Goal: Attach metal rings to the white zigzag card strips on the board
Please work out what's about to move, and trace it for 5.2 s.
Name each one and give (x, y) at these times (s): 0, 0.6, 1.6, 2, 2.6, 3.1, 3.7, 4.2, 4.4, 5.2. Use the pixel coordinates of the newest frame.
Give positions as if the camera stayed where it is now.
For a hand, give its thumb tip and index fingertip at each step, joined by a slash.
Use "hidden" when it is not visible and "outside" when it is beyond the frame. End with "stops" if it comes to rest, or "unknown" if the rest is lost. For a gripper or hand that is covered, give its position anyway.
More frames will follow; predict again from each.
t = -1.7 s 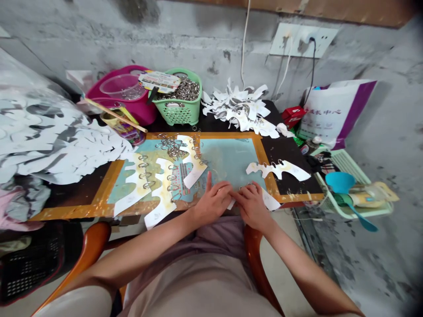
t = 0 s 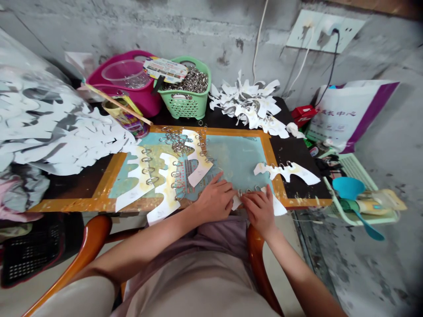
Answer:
left hand: (233, 198)/(236, 196) (235, 196)/(237, 199) (232, 199)/(235, 198) (231, 198)/(233, 198) (236, 195)/(241, 193) (234, 199)/(237, 196) (235, 196)/(245, 193) (233, 192)/(239, 192) (230, 195)/(241, 190) (237, 194)/(246, 190)
right hand: (245, 202)/(238, 200) (255, 203)/(257, 189) (245, 200)/(235, 192) (246, 204)/(239, 196) (248, 204)/(243, 197) (245, 204)/(242, 200) (244, 206)/(239, 201) (243, 206)/(239, 202) (243, 202)/(241, 199) (243, 201)/(237, 199)

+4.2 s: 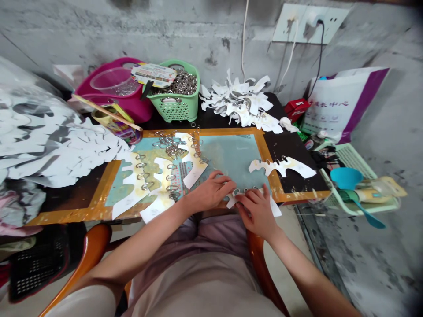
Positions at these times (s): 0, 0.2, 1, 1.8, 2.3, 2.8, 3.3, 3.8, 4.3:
left hand: (228, 191)/(234, 190) (226, 194)/(236, 188) (233, 193)/(241, 188) (229, 196)/(235, 191) (227, 196)/(234, 188) (229, 198)/(234, 192) (231, 198)/(232, 199) (226, 207)/(234, 203) (221, 210)/(233, 203)
right hand: (240, 205)/(235, 200) (239, 201)/(237, 198) (240, 199)/(234, 198) (238, 197)/(236, 192) (238, 199)/(233, 198) (238, 198)/(238, 200) (241, 200)/(238, 202) (243, 208)/(238, 202) (233, 197)/(235, 197)

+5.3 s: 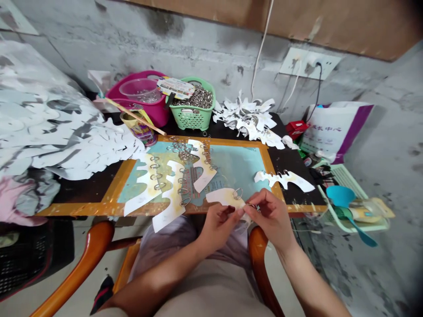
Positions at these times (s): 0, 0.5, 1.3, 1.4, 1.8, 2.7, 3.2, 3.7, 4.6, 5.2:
left hand: (245, 211)/(243, 212) (245, 207)/(244, 213) (237, 205)/(237, 211) (238, 205)/(236, 212) (237, 205)/(233, 213) (234, 199)/(232, 203) (233, 196)/(231, 197) (236, 202)/(235, 194) (231, 202)/(220, 178) (231, 207)/(223, 193)
right hand: (246, 206)/(252, 207) (251, 204)/(252, 208) (253, 213)/(247, 212) (249, 208)/(245, 210) (246, 210)/(247, 219) (240, 203)/(243, 212) (234, 210)/(242, 217) (241, 207)/(244, 215) (239, 201)/(236, 202) (245, 208)/(240, 195)

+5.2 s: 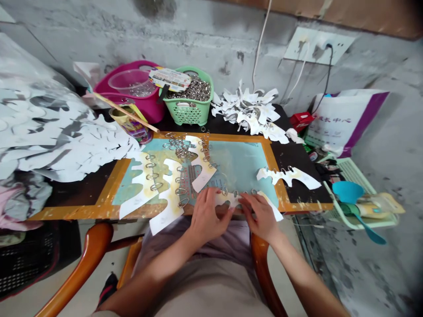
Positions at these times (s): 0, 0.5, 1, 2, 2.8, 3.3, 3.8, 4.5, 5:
white zigzag card strip with metal rings: (243, 200) (246, 201) (248, 200) (247, 201) (244, 211) (241, 206) (238, 201) (229, 202) (225, 201)
left hand: (231, 208)/(223, 193) (235, 217)/(238, 198) (230, 204)/(236, 192) (227, 212)/(236, 203) (238, 208)/(237, 204) (239, 212)/(231, 225) (218, 208)/(222, 205) (227, 203)/(230, 205) (230, 198)/(231, 196)
right hand: (246, 208)/(240, 195) (244, 206)/(242, 190) (239, 201)/(236, 196) (243, 206)/(238, 201) (242, 208)/(244, 204) unknown

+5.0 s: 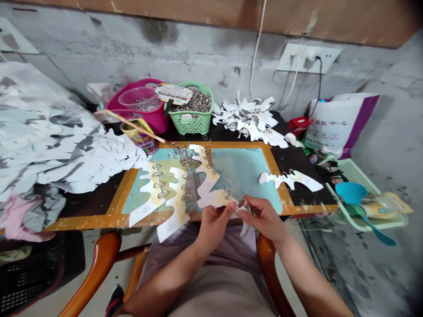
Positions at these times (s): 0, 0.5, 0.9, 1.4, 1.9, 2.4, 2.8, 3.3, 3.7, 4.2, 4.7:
white zigzag card strip with metal rings: (231, 205) (234, 208) (236, 208) (236, 207) (239, 206) (234, 206) (235, 209) (259, 200) stops
right hand: (239, 211)/(245, 218) (241, 213)/(246, 218) (253, 217)/(246, 217) (250, 209)/(248, 217) (242, 195)/(245, 205) (242, 198)/(241, 195) (239, 202)/(238, 199) (246, 200)/(243, 204) (244, 202)/(240, 204) (246, 204)/(240, 204) (252, 209)/(243, 204)

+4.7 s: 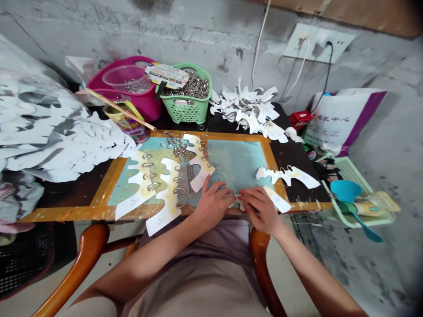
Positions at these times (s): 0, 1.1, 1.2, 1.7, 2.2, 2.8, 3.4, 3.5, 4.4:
left hand: (231, 199)/(236, 200) (227, 199)/(232, 191) (231, 194)/(234, 192) (228, 206)/(235, 203) (232, 200)/(237, 198) (227, 201)/(233, 200) (231, 211)/(234, 203) (232, 213)/(235, 206) (232, 207)/(226, 198)
right hand: (247, 205)/(237, 200) (241, 211)/(233, 203) (241, 212)/(233, 204) (241, 212)/(233, 202) (242, 210)/(233, 197) (239, 205)/(230, 193) (242, 210)/(234, 203) (240, 212)/(234, 206) (238, 205)/(241, 206)

